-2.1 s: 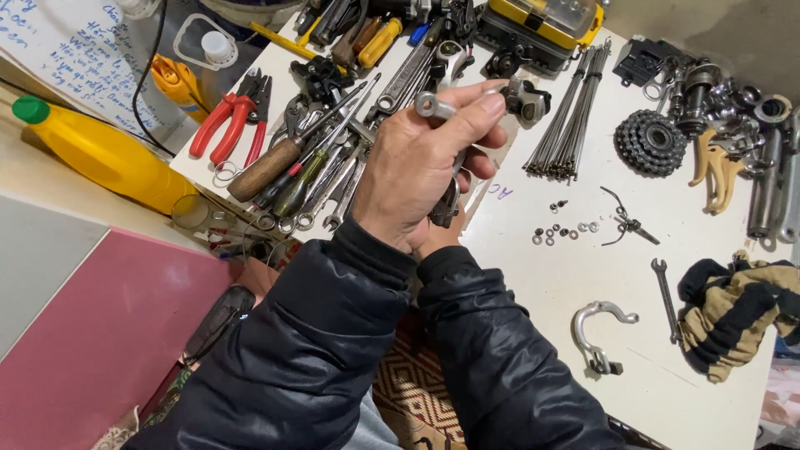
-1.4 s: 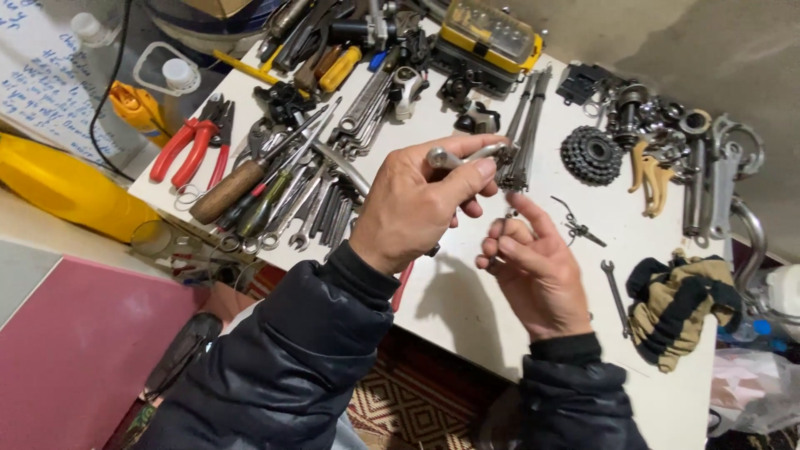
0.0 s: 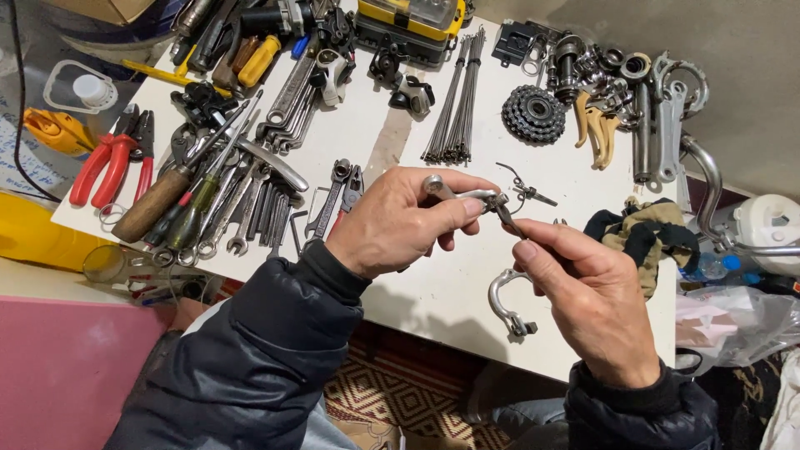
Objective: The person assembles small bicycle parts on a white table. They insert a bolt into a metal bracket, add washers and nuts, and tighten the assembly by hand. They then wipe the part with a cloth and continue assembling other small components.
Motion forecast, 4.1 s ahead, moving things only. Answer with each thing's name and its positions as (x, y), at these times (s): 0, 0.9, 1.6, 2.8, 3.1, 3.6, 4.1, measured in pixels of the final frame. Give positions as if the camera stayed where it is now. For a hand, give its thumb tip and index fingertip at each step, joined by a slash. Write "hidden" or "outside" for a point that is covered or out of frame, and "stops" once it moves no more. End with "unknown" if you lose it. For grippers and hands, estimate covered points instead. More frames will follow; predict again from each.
Y-shaped silver brake caliper arm: (460, 195) (472, 202) (476, 200) (457, 206) (460, 208) (477, 210) (485, 220)
left hand: (477, 203)/(499, 193) (488, 208)/(505, 189) (491, 203)/(498, 187) (491, 216)/(503, 216) (493, 217)/(505, 215) (497, 216)/(508, 200) (497, 223)/(506, 203)
right hand: (521, 249)/(514, 224) (522, 250)/(509, 228) (515, 242)/(500, 225) (520, 254)/(508, 241) (523, 254)/(511, 243) (520, 253)/(510, 245) (519, 245)/(502, 249)

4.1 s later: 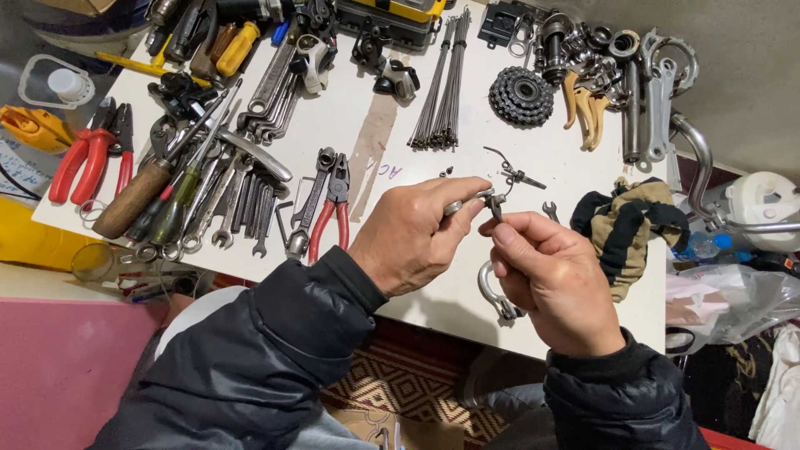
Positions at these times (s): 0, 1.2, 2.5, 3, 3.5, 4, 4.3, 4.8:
Y-shaped silver brake caliper arm: (465, 202) (439, 196) (555, 276) stops
small dark open-end wrench: (498, 215) hidden (440, 264) stops
slim steel open-end wrench: (551, 212) (551, 212) (573, 237) (564, 228) (557, 214) hidden hidden hidden
brake pivot bolt: (528, 179) (528, 179) (528, 179) (528, 179) (528, 179) (527, 179) (526, 181) (535, 150)
left hand: (478, 205)/(487, 185) (437, 147)/(460, 175) (515, 204)/(505, 236) (530, 265)/(513, 294) (516, 182)/(492, 221) (486, 151)/(488, 185) (488, 152)/(491, 187) (504, 179)/(492, 183)
right hand: (501, 227)/(484, 232) (421, 271)/(414, 250) (560, 226)/(565, 214) (567, 255)/(565, 244) (559, 215)/(558, 208) (536, 189)/(536, 180) (535, 186)/(534, 185) (535, 173)/(534, 169)

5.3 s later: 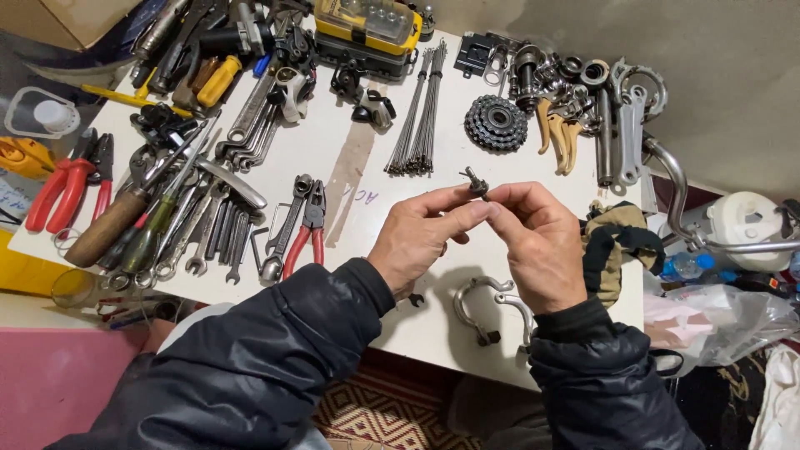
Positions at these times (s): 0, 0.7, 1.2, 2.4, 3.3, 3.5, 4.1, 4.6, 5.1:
brake pivot bolt: (476, 184) (451, 178) (454, 191) (463, 198) (452, 191) (452, 187) (459, 183) stops
curved wire brake spring: (483, 198) (483, 198) (479, 193) (471, 197) (495, 169) (488, 168) (485, 174) (461, 184) (454, 186)
left hand: (487, 205)/(478, 188) (446, 179)/(460, 176) (449, 201)/(456, 190) (453, 209)/(462, 198) (448, 200)/(453, 192) (447, 197)/(451, 187) (449, 191)/(459, 187) (459, 194)/(465, 194) (457, 193)/(464, 187)
right hand: (484, 205)/(486, 193) (516, 208)/(518, 202) (486, 206)/(491, 213) (488, 206)/(487, 204) (494, 173)/(500, 161) (489, 184)/(498, 166) (494, 189)/(503, 174) (472, 206)/(481, 189) (474, 205)/(466, 197)

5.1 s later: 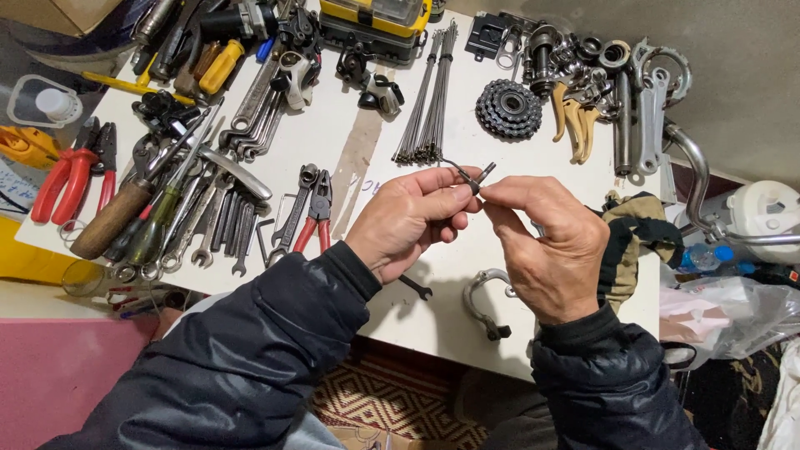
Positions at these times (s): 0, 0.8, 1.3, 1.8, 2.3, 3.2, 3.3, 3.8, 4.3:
brake pivot bolt: (476, 181) (472, 178) (474, 180) (468, 182) (459, 184) (462, 184) (464, 184) (468, 185) (472, 182)
left hand: (469, 186)/(477, 178) (461, 165)/(475, 171) (462, 169)/(475, 177) (455, 165)/(472, 180) (449, 157)/(463, 182) (455, 163)/(465, 185) (457, 167)/(464, 187) (461, 175)/(466, 191) (464, 177)/(468, 187)
right hand: (488, 199)/(480, 191) (480, 210)/(493, 181) (488, 203)/(484, 197) (484, 205)/(479, 199) (480, 207)/(472, 201) (478, 204)/(472, 201) (478, 202)/(472, 202) (479, 203)/(472, 206) (485, 198)/(480, 201)

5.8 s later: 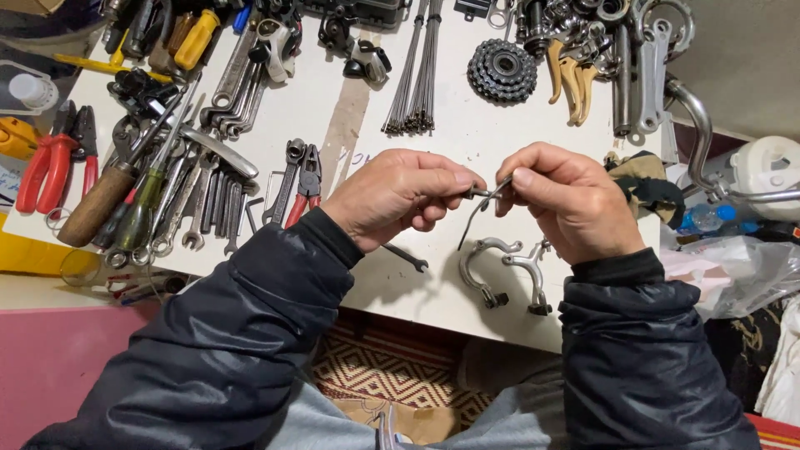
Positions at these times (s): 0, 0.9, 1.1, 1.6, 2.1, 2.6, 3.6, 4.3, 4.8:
brake pivot bolt: (475, 191) (473, 216) (474, 221) (471, 224) (469, 226) (443, 188) (413, 157) (419, 159) (424, 161)
curved wire brake spring: (485, 202) (468, 218) (466, 225) (459, 231) (456, 235) (434, 203) (408, 176) (413, 175) (420, 176)
small metal washer: hidden (465, 170) (465, 170) (465, 170) (465, 170) (465, 170) (442, 181) (448, 159) (446, 155)
left hand: (468, 177)/(479, 185) (472, 191)/(466, 213) (469, 207)/(461, 224) (469, 218)/(462, 232) (466, 210)/(459, 235) (447, 170)/(446, 189) (405, 146)/(413, 163) (409, 145)/(420, 164) (417, 147)/(426, 165)
right hand: (513, 176)/(496, 175) (485, 192)/(476, 186) (478, 196)/(472, 189) (474, 196)/(466, 190) (470, 204)/(461, 198) (483, 161)/(479, 146) (449, 185)/(443, 178) (447, 165)/(448, 154) (451, 158)/(455, 145)

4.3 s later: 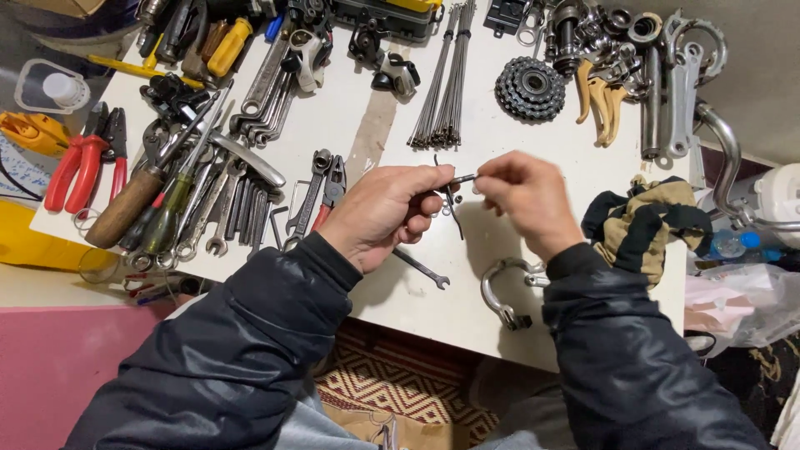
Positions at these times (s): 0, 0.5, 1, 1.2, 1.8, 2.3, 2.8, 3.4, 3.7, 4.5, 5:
brake pivot bolt: (455, 180) (461, 182) (459, 183) (458, 185) (465, 191) (467, 192) (480, 199) (497, 218) (497, 218) (502, 223) (502, 224)
curved wire brake spring: (449, 196) (456, 198) (453, 196) (455, 198) (456, 205) (456, 206) (467, 214) (483, 231) stops
small metal washer: (478, 177) (482, 177) (462, 184) (461, 186) hidden hidden hidden hidden hidden hidden hidden
left hand: (448, 167)/(455, 184) (456, 170)/(461, 186) (453, 168)/(458, 189) (454, 171)/(457, 192) (463, 185)/(460, 202) (462, 187)/(457, 202) (471, 192)/(476, 204) (491, 214)/(480, 227) (490, 213)/(480, 227) (495, 217)/(488, 231) (494, 217)/(490, 231)
right hand: (476, 184)/(477, 172) (487, 180)/(491, 167) (465, 187)/(465, 172) (463, 190)/(464, 172) (462, 202)/(465, 181) (509, 232)/(511, 203) (574, 312)/(578, 296) (576, 320)/(587, 308) (559, 339)/(575, 318) (554, 340)/(578, 330) (515, 342)/(528, 312)

